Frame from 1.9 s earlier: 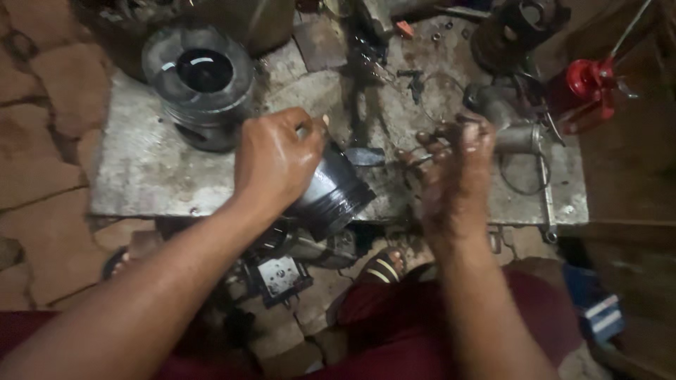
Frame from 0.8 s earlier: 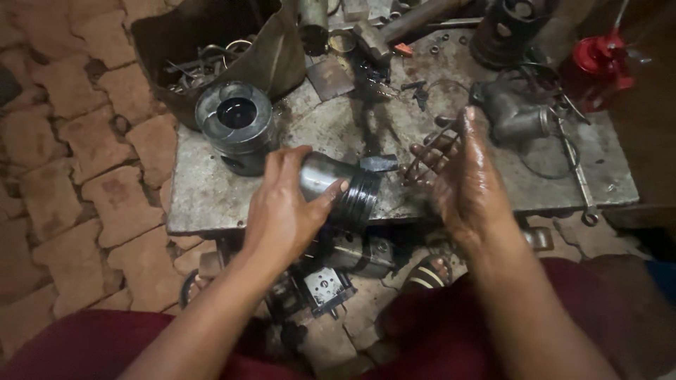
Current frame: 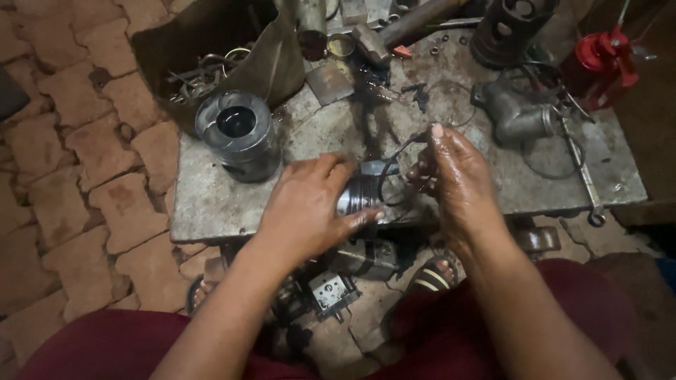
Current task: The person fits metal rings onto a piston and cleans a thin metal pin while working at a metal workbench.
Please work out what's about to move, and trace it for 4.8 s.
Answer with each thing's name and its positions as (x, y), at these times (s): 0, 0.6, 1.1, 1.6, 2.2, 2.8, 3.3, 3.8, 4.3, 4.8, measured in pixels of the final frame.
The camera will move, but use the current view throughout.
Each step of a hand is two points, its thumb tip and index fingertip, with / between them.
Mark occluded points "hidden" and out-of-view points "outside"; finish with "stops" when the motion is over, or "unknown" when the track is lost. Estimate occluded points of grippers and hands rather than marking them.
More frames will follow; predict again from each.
oily grooved metal piston: (342, 194) (337, 181) (336, 176) (348, 152) (345, 59) stops
thin metal piston ring: (406, 169) (409, 156) (399, 158) (371, 159) (348, 157) (326, 176) (347, 179) (375, 186) (337, 178) hidden
left hand: (379, 213)/(350, 160) (371, 197)/(339, 151) (365, 183)/(334, 143) (333, 145)/(344, 158) (316, 141)/(305, 177) (303, 137)/(305, 172) (319, 168)/(313, 203) (355, 216)/(360, 202) (325, 194)/(331, 214) (347, 184)/(354, 178)
right hand: (437, 129)/(425, 142) (437, 129)/(429, 135) (432, 134)/(430, 134) (411, 152)/(394, 161) (390, 167)/(370, 183) (322, 236)/(331, 204) (316, 261)/(351, 246) (347, 227)/(372, 212) (501, 104)/(478, 133) (506, 113)/(481, 119)

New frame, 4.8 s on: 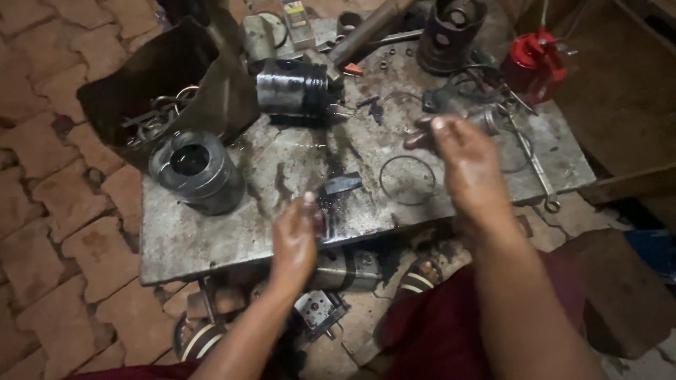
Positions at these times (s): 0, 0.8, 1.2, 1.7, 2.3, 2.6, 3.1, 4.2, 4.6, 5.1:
oily grooved metal piston: (293, 89) (302, 102) (297, 163) (283, 219) (284, 222) (282, 224) (283, 223) (282, 219) stops
thin metal piston ring: hidden hidden hidden (328, 213) (327, 220) (323, 217) (324, 217) (313, 208) (319, 218) (317, 209)
curved piston ring fragment: (425, 121) (408, 160) stops
left hand: (309, 211)/(317, 204) (293, 130)/(300, 67) (289, 201)/(285, 128) (290, 261)/(261, 192) (294, 265)/(261, 202) (294, 263)/(261, 206) (295, 262)/(261, 211) (294, 256)/(259, 208) (296, 254)/(254, 206) (295, 255)/(263, 204)
right hand: (437, 126)/(419, 133) (452, 159)/(430, 165) (432, 164)/(412, 162) (336, 225)/(326, 224) (332, 227)/(332, 227) (324, 225)/(332, 224) (326, 225)/(336, 221) (313, 212)/(323, 216) (320, 226)/(326, 229) (316, 212)/(324, 217)

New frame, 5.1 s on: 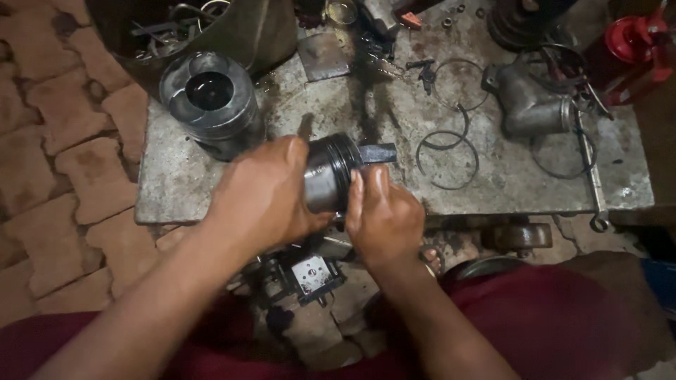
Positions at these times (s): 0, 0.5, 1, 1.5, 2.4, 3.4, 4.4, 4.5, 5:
thin metal piston ring: (357, 170) (360, 180) (360, 178) (357, 160) (362, 172) (365, 162) (369, 190) (370, 201) (366, 203)
left hand: (323, 217)/(298, 152) (328, 216)/(291, 158) (327, 213)/(280, 154) (322, 208)/(296, 152) (331, 221)/(306, 158) (323, 230)/(314, 160) (328, 214)/(314, 164) (326, 220)/(311, 165) (332, 212)/(305, 159)
right hand: (355, 174)/(364, 181) (358, 186)/(365, 194) (360, 182)/(366, 183) (357, 167)/(368, 173) (362, 178)/(372, 187) (365, 172)/(376, 180) (366, 200)/(372, 206) (368, 207)/(375, 215) (363, 202)/(372, 209)

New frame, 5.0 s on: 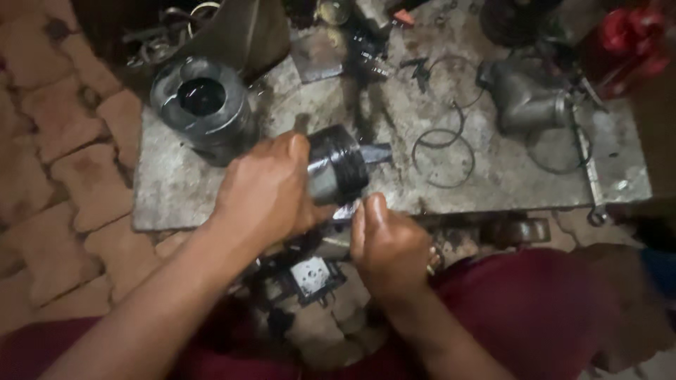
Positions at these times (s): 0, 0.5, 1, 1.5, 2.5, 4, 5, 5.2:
thin metal piston ring: (361, 196) (365, 170) (363, 164) (369, 167) (368, 161) (369, 168) (367, 156) (365, 155)
left hand: (327, 206)/(299, 152) (324, 210)/(303, 150) (328, 209)/(306, 153) (333, 202)/(301, 149) (330, 194)/(299, 138) (332, 203)/(312, 150) (329, 198)/(305, 136) (329, 197)/(301, 143)
right hand: (358, 195)/(368, 202) (364, 179)/(369, 182) (361, 166)/(369, 174) (367, 176)/(373, 186) (368, 172)/(378, 179) (369, 181)/(373, 180) (365, 164)/(369, 170) (364, 160)/(368, 164)

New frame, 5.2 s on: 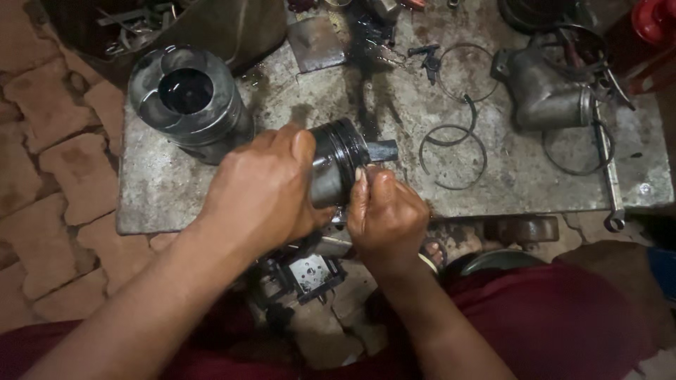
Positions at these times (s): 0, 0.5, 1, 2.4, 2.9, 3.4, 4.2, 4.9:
oily grooved metal piston: (325, 165) (325, 163) (325, 165) (324, 167) (321, 159) (322, 152) (320, 152) (319, 159)
thin metal piston ring: (363, 166) (365, 159) (411, 186) (365, 169) (363, 158) (362, 146) (356, 141) (361, 155)
left hand: (325, 209)/(294, 152) (333, 206)/(301, 148) (326, 214)/(296, 152) (329, 207)/(297, 147) (328, 196)/(292, 143) (329, 194)/(287, 132) (327, 191)/(287, 135) (323, 200)/(289, 137)
right hand: (362, 171)/(367, 175) (361, 167)/(370, 173) (423, 199)/(422, 183) (371, 181)/(376, 174) (368, 175)/(371, 165) (361, 156)/(374, 152) (354, 144)/(366, 141) (358, 163)/(372, 159)

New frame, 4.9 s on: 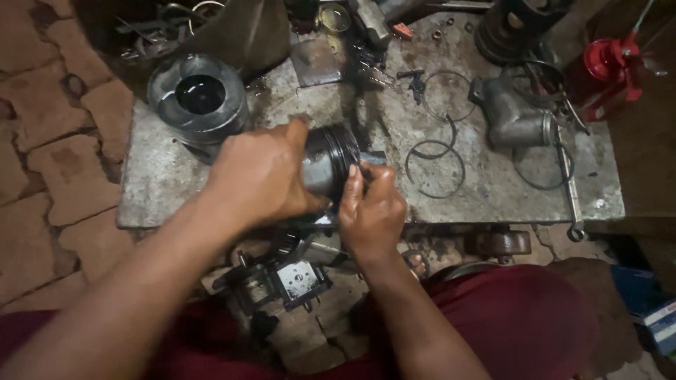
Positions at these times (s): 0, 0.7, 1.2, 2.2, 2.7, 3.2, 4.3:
thin metal piston ring: (357, 161) (379, 182) (365, 173) hidden hidden (471, 171) (471, 171)
curved piston ring fragment: (450, 141) (450, 141) (450, 141) (450, 141) (464, 126) (382, 167) (363, 171)
left hand: (319, 202)/(291, 144) (322, 213)/(300, 159) (324, 219)/(306, 157) (321, 212)/(299, 155) (321, 214)/(301, 155) (323, 211)/(300, 151) (326, 199)/(300, 149)
right hand: (352, 170)/(365, 167) (378, 190)/(391, 189) (363, 182)/(374, 179) (491, 142)/(520, 127) (464, 134)/(480, 131) (385, 184)/(396, 177) (367, 189)/(372, 176)

